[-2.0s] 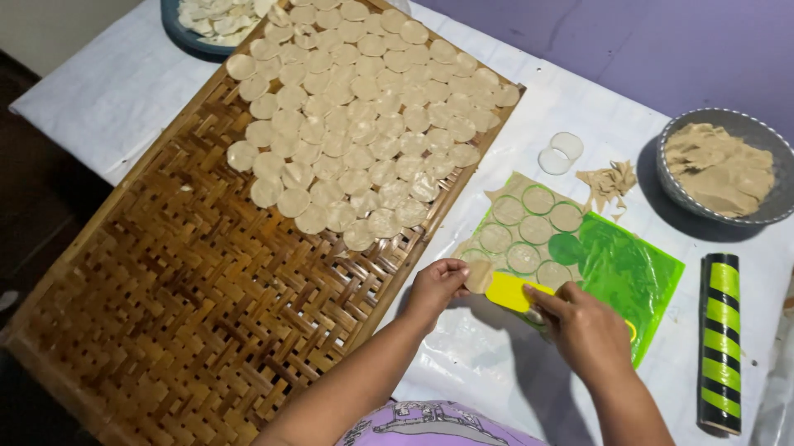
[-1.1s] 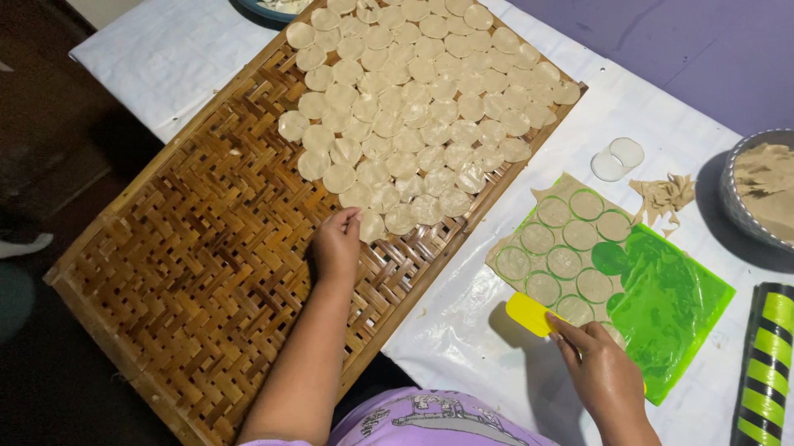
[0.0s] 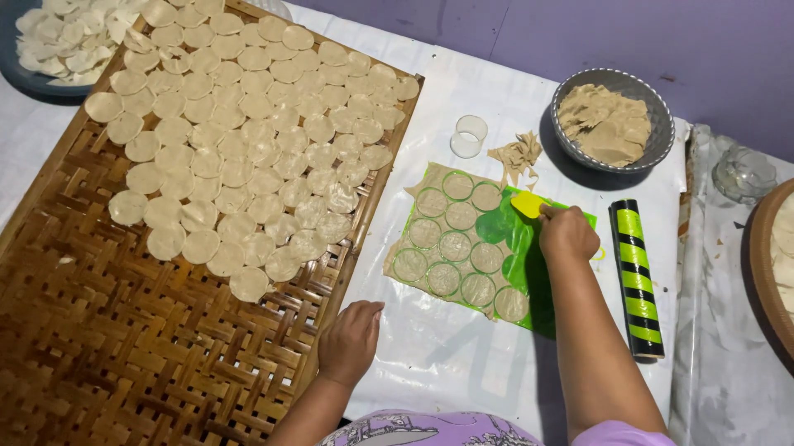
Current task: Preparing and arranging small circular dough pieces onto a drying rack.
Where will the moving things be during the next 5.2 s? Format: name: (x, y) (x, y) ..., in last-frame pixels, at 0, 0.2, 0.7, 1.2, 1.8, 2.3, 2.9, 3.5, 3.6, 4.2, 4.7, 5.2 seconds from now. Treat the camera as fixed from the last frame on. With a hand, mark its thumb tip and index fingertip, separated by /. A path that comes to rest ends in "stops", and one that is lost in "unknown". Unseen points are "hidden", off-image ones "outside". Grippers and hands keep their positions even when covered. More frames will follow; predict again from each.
yellow plastic spatula: (533, 207) (522, 187) (508, 170) (541, 181) (515, 223) (515, 209) (425, 282) (422, 301) (426, 302) (474, 299) (561, 334) (550, 330)
round beige dough disc: (486, 197) (486, 197) (486, 197) (486, 197) (486, 197) (488, 196) (390, 280) (324, 290) (329, 289) (306, 272) (311, 276) (311, 276)
left hand: (374, 317)/(378, 304) (376, 316)/(378, 304) (377, 318)/(379, 305) (375, 319)/(380, 305) (373, 320)/(378, 305) (373, 319)/(378, 305) (364, 270)/(387, 273) (315, 295)/(321, 284) (315, 294)/(321, 284) (297, 273)/(275, 247) (395, 323)/(395, 301) (393, 319)/(395, 303)
right hand: (543, 216)/(543, 211) (534, 197)/(531, 194) (520, 181)/(520, 174) (552, 185)/(555, 196) (527, 233)/(529, 228) (525, 223)/(526, 213) (453, 297)/(433, 278) (444, 318)/(435, 303) (447, 320)/(440, 305) (497, 323)/(490, 304) (580, 358)/(572, 345) (571, 350)/(562, 339)

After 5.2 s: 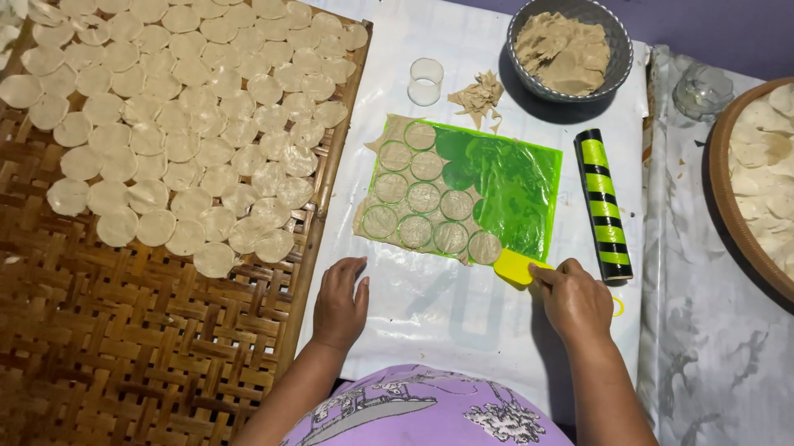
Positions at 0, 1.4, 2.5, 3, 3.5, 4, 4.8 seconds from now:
yellow plastic spatula: (522, 269) (413, 271) (398, 273) (510, 226) (505, 200) (493, 225) (484, 183)
round beige dough disc: (484, 248) (228, 274) (79, 235) stops
small dough scrap: hidden hidden hidden hidden (479, 226) (474, 215) (462, 183)
left hand: (365, 280)/(365, 263) (214, 275)/(219, 266) (44, 248)/outside (309, 278)/(301, 248) (361, 294)/(359, 264) stops
right hand: (543, 285)/(534, 276) (441, 286)/(427, 271) (423, 285)/(411, 272) (525, 246)/(522, 233) (518, 222)/(518, 210) (510, 244)/(509, 232) (498, 192)/(497, 187)

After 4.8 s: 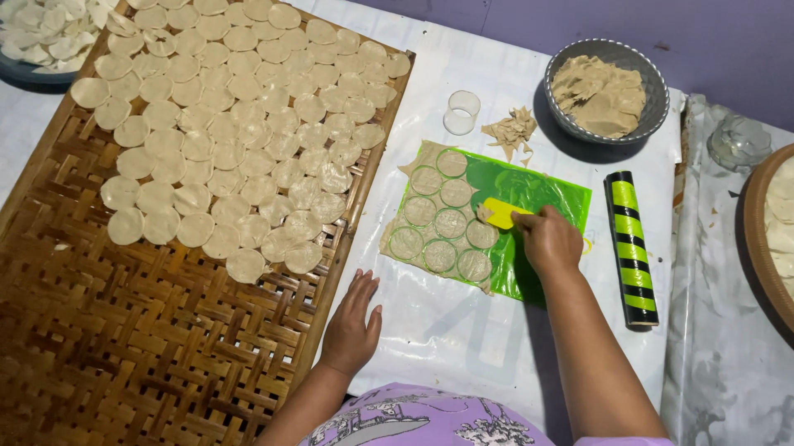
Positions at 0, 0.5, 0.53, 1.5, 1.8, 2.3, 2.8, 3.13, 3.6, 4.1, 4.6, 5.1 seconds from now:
yellow plastic spatula: (506, 216) (506, 196) (508, 197) (539, 175) (530, 256) (509, 253) (484, 241) (442, 266) (416, 275) (440, 265) (459, 258) (449, 252)
round beige dough disc: (481, 233) (481, 233) (481, 233) (481, 233) (481, 233) (478, 234) (456, 236) (402, 261) (344, 262) (78, 191) (109, 166) (104, 167)
small dough scrap: (484, 213) (483, 189) (488, 190) hidden hidden hidden hidden hidden hidden hidden hidden hidden
left hand: (377, 311)/(376, 281) (378, 310)/(377, 279) (378, 310)/(377, 279) (376, 308)/(375, 278) (376, 310)/(376, 280) (375, 312)/(374, 283) (368, 279)/(375, 259) (377, 254)/(396, 255) (324, 258)/(329, 250) (51, 191)/(58, 182) (74, 169)/(83, 161) (92, 182)/(55, 157)
right hand: (520, 226)/(519, 220) (519, 213)/(519, 204) (521, 211)/(521, 204) (554, 187)/(546, 189) (546, 268)/(547, 260) (525, 268)/(525, 257) (505, 262)/(497, 246) (470, 282)/(457, 264) (439, 288)/(432, 275) (466, 278)/(456, 264) (481, 271)/(474, 258) (472, 271)/(469, 253)

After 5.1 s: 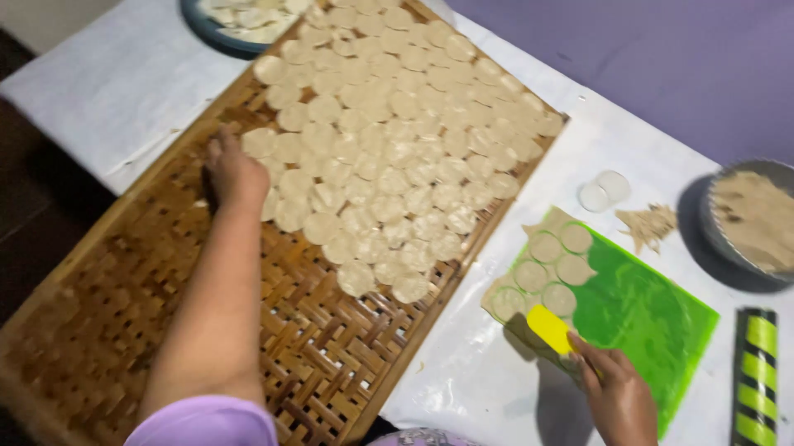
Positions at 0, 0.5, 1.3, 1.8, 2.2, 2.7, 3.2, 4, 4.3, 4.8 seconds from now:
yellow plastic spatula: (555, 332) (619, 332) (592, 341) (626, 402) (583, 386) (557, 378) (624, 298) (633, 270) (614, 288) (619, 275)
jagged strip of dough trimming: (589, 387) (589, 387) (589, 387) (592, 388) (550, 379) (539, 378) (527, 377) stops
left hand: (248, 161)/(227, 131) (469, 330)/(484, 313) (483, 350)/(496, 345) (483, 352)/(496, 346) (482, 352)/(496, 346) (492, 355)/(496, 346) (491, 356)/(496, 348) (486, 359)/(493, 343) stops
right hand: (578, 363)/(576, 342) (631, 359)/(629, 345) (614, 362)/(607, 351) (653, 431)/(643, 417) (609, 411)/(600, 400) (585, 400)/(579, 383) (638, 323)/(631, 310) (643, 294)/(637, 288) (624, 313)/(626, 308) (624, 300)/(625, 298)

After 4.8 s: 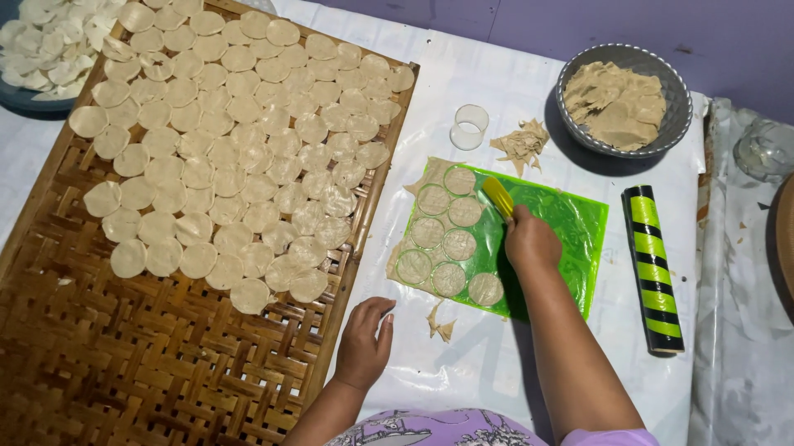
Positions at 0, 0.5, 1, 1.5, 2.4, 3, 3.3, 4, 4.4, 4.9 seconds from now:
yellow plastic spatula: (501, 199) (496, 205) (526, 151) (517, 217) (485, 214) (410, 269) (415, 263) (467, 268) (525, 240) (551, 276)
round beige dough disc: (465, 211) (465, 211) (465, 211) (465, 211) (461, 207) (371, 269) (243, 261) (105, 240) (101, 243) (96, 247)
left hand: (390, 320)/(393, 304) (390, 320)/(393, 305) (390, 320)/(393, 304) (389, 316)/(392, 300) (382, 305)/(392, 301) (361, 265)/(363, 259) (240, 263)/(240, 254) (81, 240)/(87, 236) (102, 243)/(57, 239) (348, 295)/(344, 270)
right hand: (510, 221)/(514, 219) (507, 225)/(512, 224) (539, 173)/(543, 149) (532, 229)/(533, 216) (499, 232)/(497, 218) (438, 279)/(426, 263) (443, 279)/(430, 261) (496, 279)/(482, 265) (532, 274)/(533, 256) (556, 293)/(577, 276)

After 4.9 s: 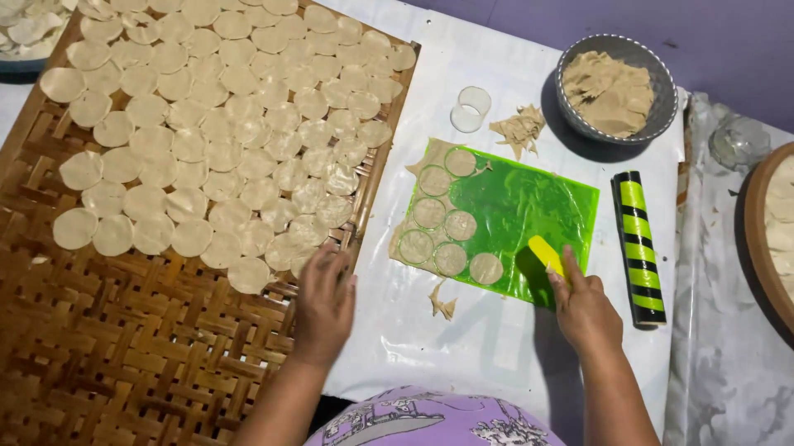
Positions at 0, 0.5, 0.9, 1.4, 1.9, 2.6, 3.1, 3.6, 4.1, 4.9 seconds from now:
yellow plastic spatula: (548, 258) (524, 284) (512, 273) (471, 288) (455, 283) (473, 261) (470, 262) (496, 245) (481, 240) (416, 270)
round beige dough disc: (485, 268) (485, 268) (482, 268) (434, 290) (321, 263) (85, 193) (71, 197) (43, 201) stops
round beige dough disc: (460, 225) (460, 225) (460, 225) (460, 225) (460, 225) (460, 225) (460, 225) (460, 225) (450, 224) (376, 265)
left hand: (352, 279)/(347, 253) (400, 308)/(407, 292) (391, 301)/(396, 287) (402, 268)/(425, 273) (310, 266)/(310, 256) (68, 195)/(72, 184) (54, 222)/(42, 184) (232, 244)/(216, 212) (346, 286)/(344, 257) (376, 264)/(376, 258)
right hand: (554, 275)/(572, 258) (543, 302)/(531, 289) (532, 294)/(523, 278) (497, 303)/(480, 282) (484, 300)/(469, 281) (490, 273)/(484, 260) (499, 274)/(484, 259) (514, 263)/(510, 250) (501, 258)/(492, 245) (442, 286)/(430, 272)

